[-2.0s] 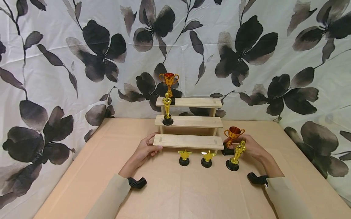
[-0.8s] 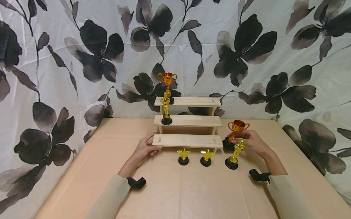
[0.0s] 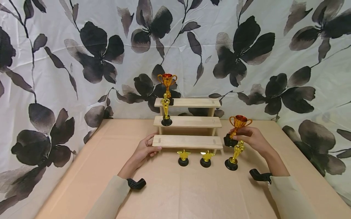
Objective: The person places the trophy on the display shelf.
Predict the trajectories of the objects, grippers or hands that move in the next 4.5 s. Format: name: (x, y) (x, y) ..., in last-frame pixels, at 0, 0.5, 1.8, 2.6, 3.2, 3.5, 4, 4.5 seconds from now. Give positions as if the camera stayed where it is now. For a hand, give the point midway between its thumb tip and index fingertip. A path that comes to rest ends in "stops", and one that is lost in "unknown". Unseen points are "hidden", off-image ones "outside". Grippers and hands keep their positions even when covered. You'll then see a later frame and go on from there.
orange-gold cup trophy: (236, 130) (237, 126) (224, 97) (210, 88) (203, 86) (201, 88) (199, 90) (198, 90)
right hand: (236, 134) (237, 130) (224, 104) (212, 93) (205, 91) (203, 92) (201, 94) (200, 95)

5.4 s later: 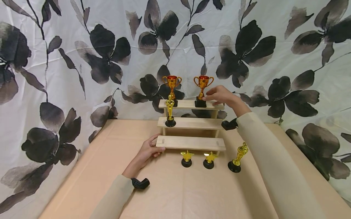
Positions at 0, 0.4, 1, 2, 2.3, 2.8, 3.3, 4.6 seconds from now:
right hand: (208, 96) (218, 98) (231, 106) (244, 144) (241, 151) (240, 157) (240, 158) (238, 159)

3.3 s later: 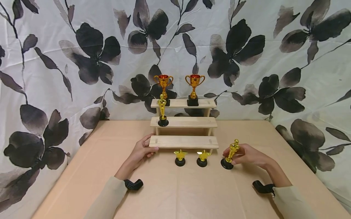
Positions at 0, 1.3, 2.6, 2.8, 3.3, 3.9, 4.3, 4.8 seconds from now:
gold human statuette trophy: (231, 155) (230, 154) (231, 152) (232, 150) (232, 148) (232, 145) (232, 139) (228, 132)
right hand: (232, 158) (231, 159) (231, 157) (232, 156) (232, 153) (232, 149) (231, 145) (228, 139)

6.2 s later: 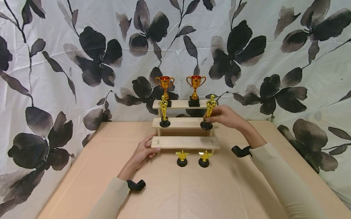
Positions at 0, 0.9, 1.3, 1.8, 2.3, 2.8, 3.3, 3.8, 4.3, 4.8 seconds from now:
gold human statuette trophy: (209, 113) (202, 108) (199, 109) stops
right hand: (210, 119) (203, 114) (201, 115) (200, 116) (200, 116) (199, 116) (198, 116) (198, 116) (200, 116) (207, 116)

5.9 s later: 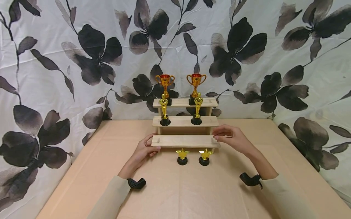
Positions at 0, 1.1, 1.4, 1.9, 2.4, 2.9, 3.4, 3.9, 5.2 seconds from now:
gold star trophy: (205, 157) (205, 157) (205, 157) (205, 157) (205, 157) (205, 157) (205, 157) (205, 156) (203, 137)
right hand: (218, 135) (211, 151) (209, 153) (208, 155) (208, 158) (208, 159) (209, 159) (208, 158) (207, 139)

